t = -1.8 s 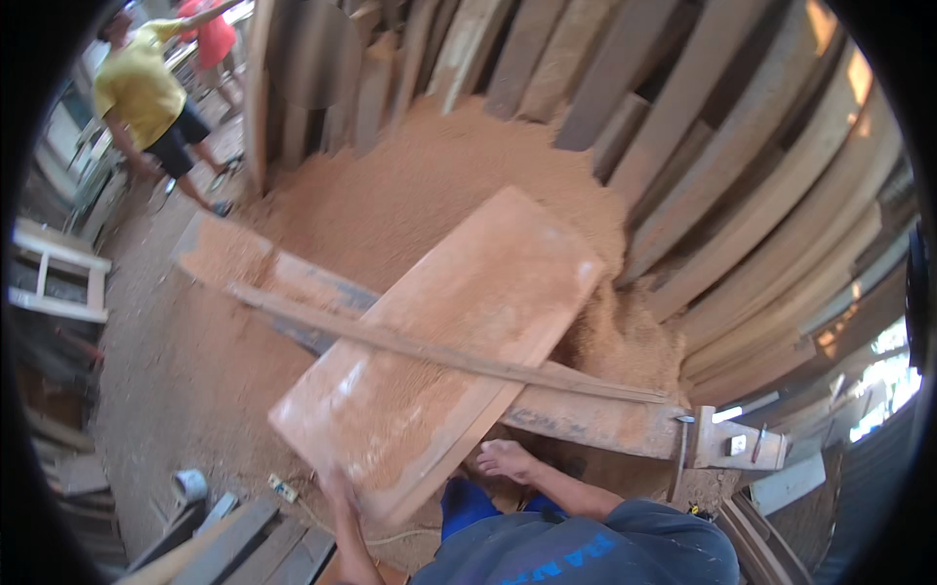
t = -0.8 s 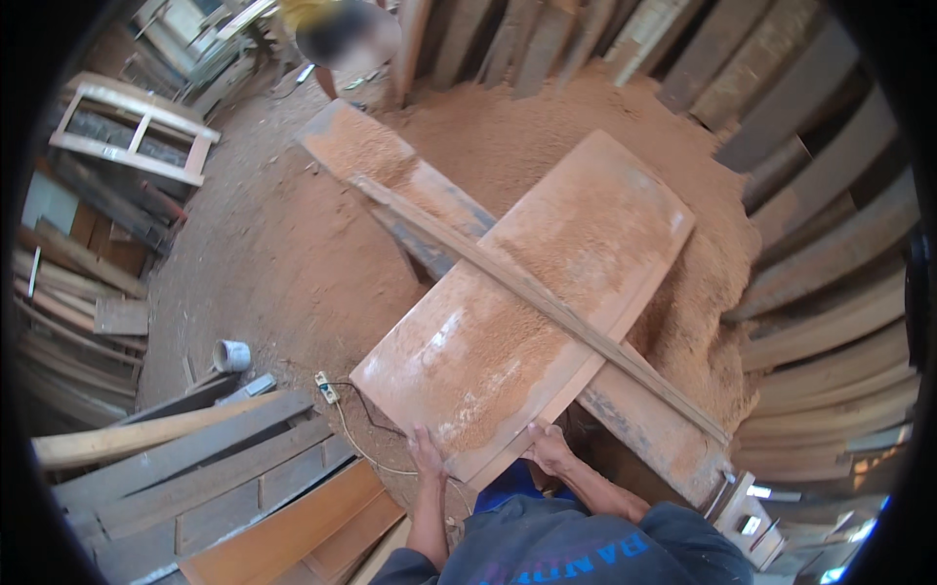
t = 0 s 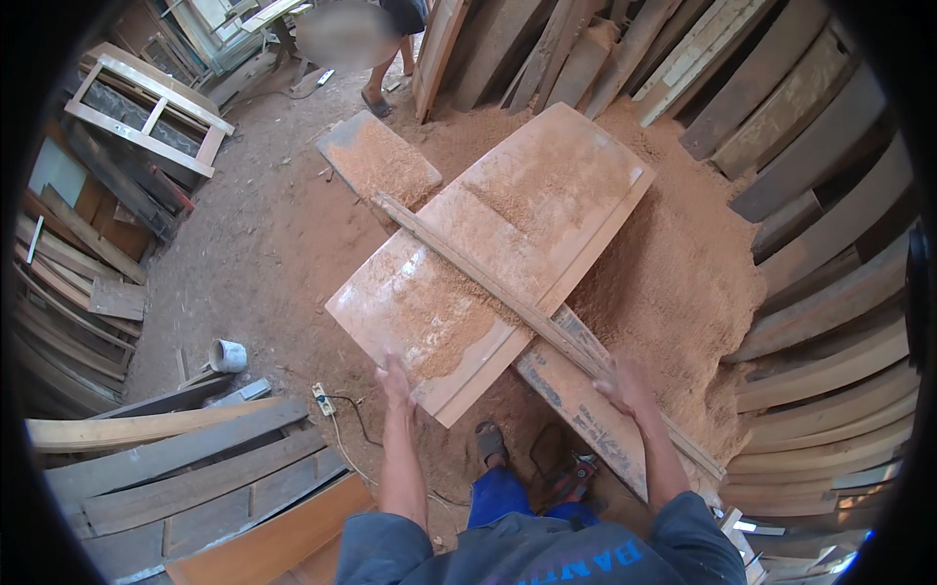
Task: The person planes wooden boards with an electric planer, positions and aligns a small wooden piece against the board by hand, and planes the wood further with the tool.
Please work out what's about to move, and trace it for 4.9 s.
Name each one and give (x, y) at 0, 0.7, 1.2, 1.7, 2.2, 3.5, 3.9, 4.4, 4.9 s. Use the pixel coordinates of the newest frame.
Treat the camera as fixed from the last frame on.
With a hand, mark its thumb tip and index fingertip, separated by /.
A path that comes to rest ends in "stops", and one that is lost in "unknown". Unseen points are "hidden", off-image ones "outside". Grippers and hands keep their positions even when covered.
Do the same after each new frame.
wide wooden panel: (495, 256) (495, 255) (488, 250) (497, 244) (490, 258) (490, 223) (483, 221) (470, 237) (471, 233)
left hand: (387, 351)/(385, 350) (404, 367)/(397, 364) (407, 353)/(410, 354) (406, 347)/(406, 350) (387, 347)/(384, 346) (366, 324)/(367, 341) (365, 334)/(364, 340) (385, 323)/(392, 336) (376, 324)/(379, 341)
right hand: (596, 380)/(610, 360) (558, 305)/(568, 302) (559, 272)/(561, 284) (575, 257)/(573, 260) (574, 279)/(568, 279) (573, 397)/(588, 389) (577, 383)/(592, 372) (594, 394)/(604, 385) (564, 517)/(565, 520)

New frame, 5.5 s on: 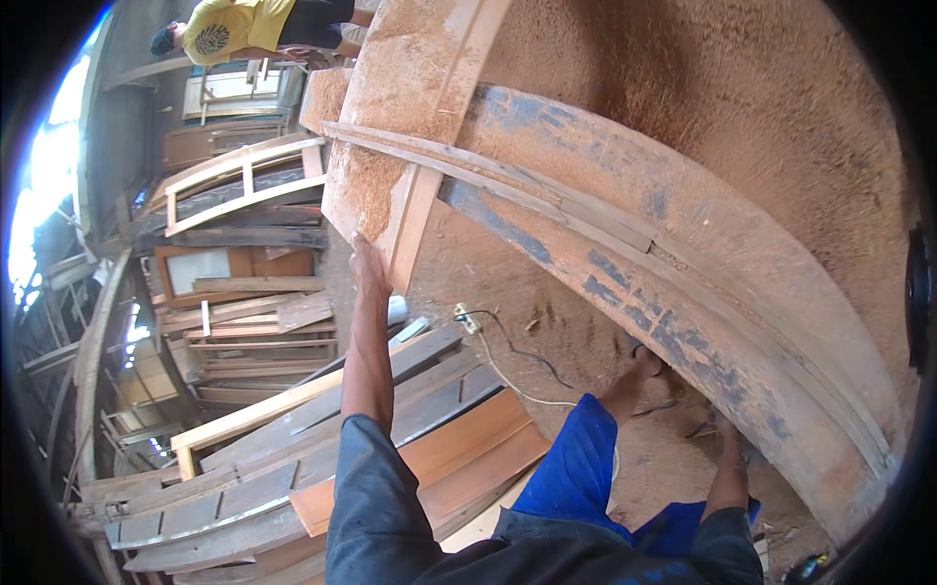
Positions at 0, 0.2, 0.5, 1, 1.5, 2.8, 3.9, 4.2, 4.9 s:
wide wooden panel: (407, 110) (407, 110) (435, 94) (470, 71) (465, 67) (429, 82) stops
red electric planer: (729, 415) (728, 421) (726, 428) (696, 397) (633, 350) (637, 305) (625, 323) (626, 322) (618, 326)
left hand: (358, 229)/(379, 232) (360, 230)/(378, 235) (370, 226)/(388, 234) (414, 221)/(419, 236) (427, 216)/(431, 235) (489, 260)/(468, 214) (457, 228)/(445, 181) (385, 180)/(369, 165) (411, 179)/(399, 148)
right hand: (723, 408)/(731, 411) (722, 405)/(729, 409) (737, 396)/(742, 402) (679, 380)/(686, 393) (589, 364)/(600, 305) (584, 328)/(620, 313) (577, 343)/(612, 319) (577, 339)/(614, 316) (571, 347)/(599, 311)

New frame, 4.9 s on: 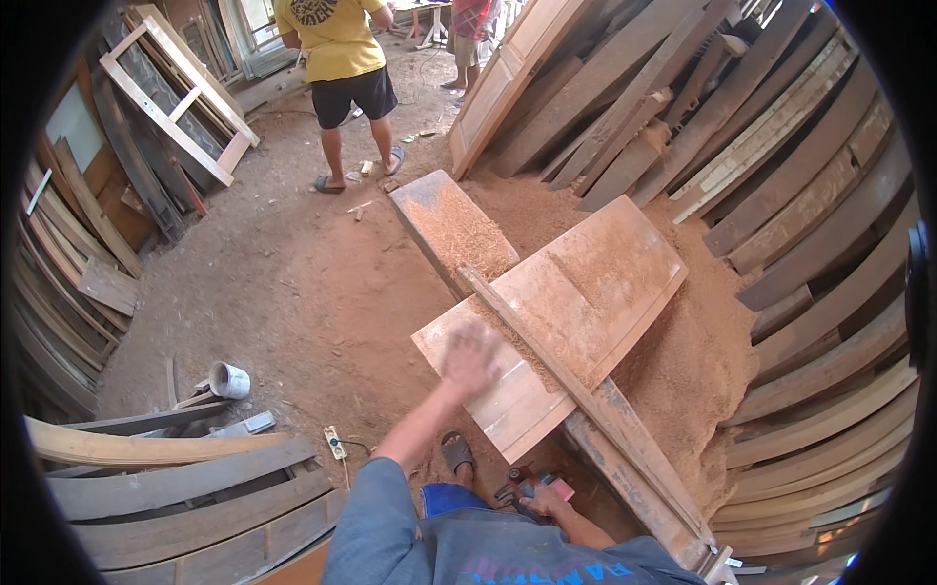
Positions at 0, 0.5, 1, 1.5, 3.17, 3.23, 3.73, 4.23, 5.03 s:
red electric planer: (536, 491) (541, 497) (533, 494) (479, 477) (475, 414) (476, 414) (473, 411) (472, 415) (425, 352)
left hand: (495, 366)/(493, 333) (432, 330)/(413, 319) (496, 422)/(489, 418) (443, 486)/(441, 486) (479, 447)/(448, 435) (480, 448)/(446, 435) (469, 438)/(439, 428) (471, 441)/(441, 430) (418, 368)/(400, 365)
right hand: (518, 501)/(530, 482) (524, 505)/(538, 489) (519, 497)/(532, 485) (484, 488)/(481, 471) (488, 435)/(485, 436) (486, 436)/(485, 437) (483, 429)/(483, 440) (484, 431)/(479, 431) (426, 354)/(432, 365)

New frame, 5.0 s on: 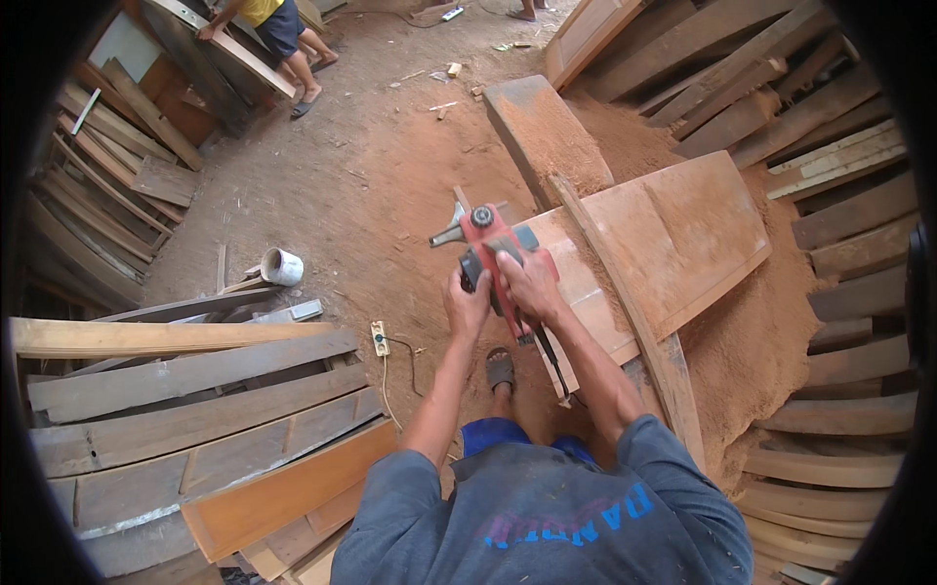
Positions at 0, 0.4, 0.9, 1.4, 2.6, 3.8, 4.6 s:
red electric planer: (498, 256) (532, 321) (519, 307) (495, 253) (488, 240) (525, 324) (554, 387)
left hand: (486, 273)/(467, 266) (523, 344)/(497, 330) (513, 328)/(488, 315) (482, 268)/(469, 264) (468, 242)/(457, 243) (512, 348)/(490, 335) (544, 414)/(513, 395)
right hand: (501, 257)/(503, 271) (540, 339)/(539, 349) (527, 320)/(529, 332) (495, 261)/(495, 263) (481, 239)/(484, 239) (527, 342)/(531, 346) (564, 418)/(560, 415)

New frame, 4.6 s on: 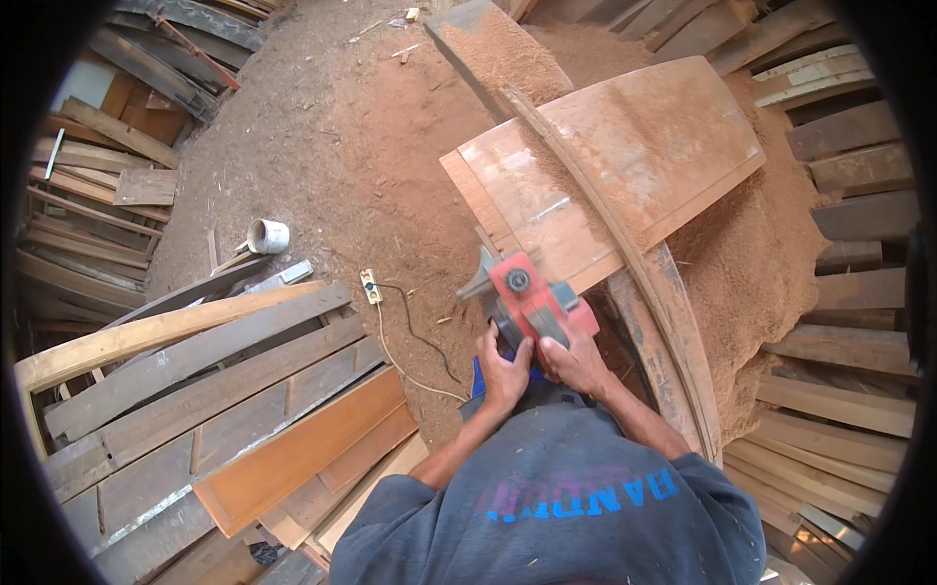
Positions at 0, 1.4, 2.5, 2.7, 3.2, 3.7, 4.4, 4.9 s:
red electric planer: (534, 310) (538, 319) (477, 215) (521, 290) (499, 242) (571, 221) (545, 311) (543, 316)
left hand: (529, 340)/(495, 324) (529, 346)/(502, 330) (453, 231)/(450, 228) (502, 314)/(491, 300) (467, 260)/(464, 249) (531, 263)/(533, 270) (518, 347)/(494, 329) (534, 346)/(503, 329)
right hand: (544, 343)/(543, 340) (545, 349)/(543, 343) (473, 219)/(476, 228) (523, 316)/(524, 309) (495, 252)/(500, 254) (616, 220)/(595, 224) (550, 354)/(551, 341) (544, 349)/(546, 347)

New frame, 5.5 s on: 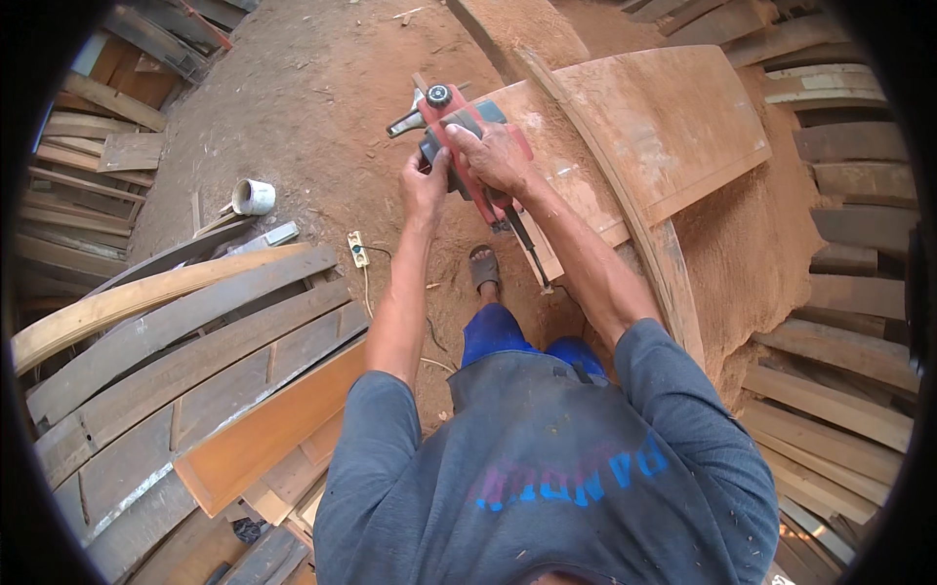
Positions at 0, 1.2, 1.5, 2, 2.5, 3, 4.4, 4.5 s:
red electric planer: (466, 143) (468, 139) (467, 143) (539, 288) (478, 162) (486, 174) (605, 214) (591, 222)
left hand: (449, 153)/(443, 151) (442, 151)/(446, 151) (436, 156)/(437, 155) (517, 311)/(508, 297) (449, 178)/(451, 172) (468, 201)/(454, 192) (558, 261)/(558, 265) (560, 283)/(560, 285)
right hand: (456, 136)/(467, 154) (460, 139)/(461, 147) (455, 140)/(460, 145) (542, 323)/(542, 311) (468, 169)/(479, 174) (480, 185)/(485, 194) (663, 215)/(627, 213) (639, 221)/(615, 223)

